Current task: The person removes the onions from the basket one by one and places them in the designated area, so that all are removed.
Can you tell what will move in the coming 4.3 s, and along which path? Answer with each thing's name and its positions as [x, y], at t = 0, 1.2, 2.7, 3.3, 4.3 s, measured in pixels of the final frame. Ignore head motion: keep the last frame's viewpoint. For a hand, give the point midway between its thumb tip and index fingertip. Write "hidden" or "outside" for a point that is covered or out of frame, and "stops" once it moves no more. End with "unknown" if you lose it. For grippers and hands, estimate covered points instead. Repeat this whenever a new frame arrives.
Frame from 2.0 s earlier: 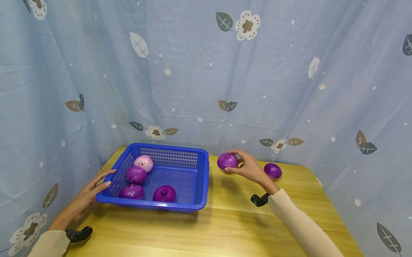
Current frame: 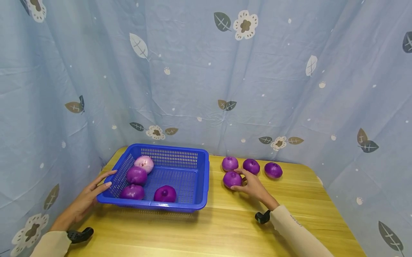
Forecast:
dark purple onion: [165, 195] [165, 195] [165, 195] [163, 194] [165, 183]
right hand: [231, 179] [197, 158] [155, 191] [156, 196] [158, 185]

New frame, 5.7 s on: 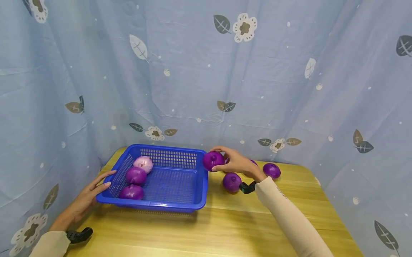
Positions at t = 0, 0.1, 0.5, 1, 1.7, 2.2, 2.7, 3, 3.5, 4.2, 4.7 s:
dark purple onion: [214, 161] [218, 162] [234, 163] [248, 168] [256, 178] [256, 184] stops
right hand: [209, 161] [213, 161] [230, 162] [245, 167] [253, 177] [254, 182] [254, 183] [253, 183] [256, 180] [255, 169] [240, 162]

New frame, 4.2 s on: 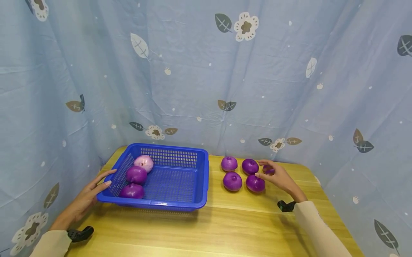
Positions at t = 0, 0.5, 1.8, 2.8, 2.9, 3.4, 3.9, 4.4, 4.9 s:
right hand: [256, 169] [241, 161] [183, 157] [147, 176] [143, 179] [135, 189] [131, 192] [133, 192] [134, 192]

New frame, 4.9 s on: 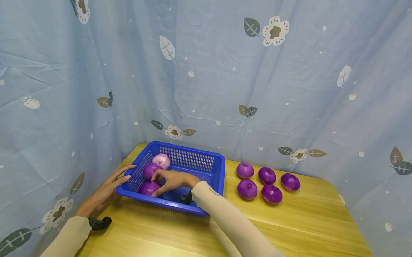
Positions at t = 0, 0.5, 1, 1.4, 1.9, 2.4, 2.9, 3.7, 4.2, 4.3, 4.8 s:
purple onion: [150, 190] [152, 189] [160, 179] [173, 170] [190, 164] [208, 163] [228, 164] [252, 170] [272, 178] [275, 180] [287, 189]
right hand: [151, 189] [149, 190] [156, 180] [168, 170] [185, 164] [204, 163] [224, 164] [249, 170] [269, 177] [272, 179] [286, 188]

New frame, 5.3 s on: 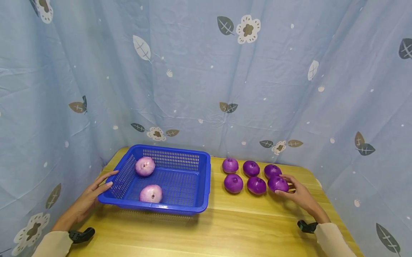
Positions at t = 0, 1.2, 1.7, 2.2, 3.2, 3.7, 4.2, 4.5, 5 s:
purple onion with pale underside: [151, 194] [151, 194] [151, 194] [151, 194] [151, 194] [151, 194] [151, 194] [151, 194] [160, 185]
right hand: [277, 183] [281, 184] [272, 171] [247, 158] [185, 158] [158, 168] [143, 184] [139, 196] [155, 188]

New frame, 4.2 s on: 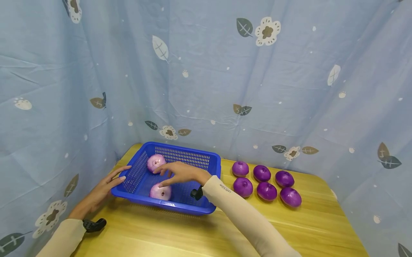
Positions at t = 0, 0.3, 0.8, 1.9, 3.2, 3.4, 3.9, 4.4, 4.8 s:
purple onion with pale underside: [160, 192] [160, 191] [170, 183] [185, 183] [187, 166] [192, 164] [207, 164] [226, 166] [237, 172]
right hand: [154, 181] [150, 192] [165, 186] [179, 185] [180, 168] [186, 165] [201, 164] [221, 167] [233, 173]

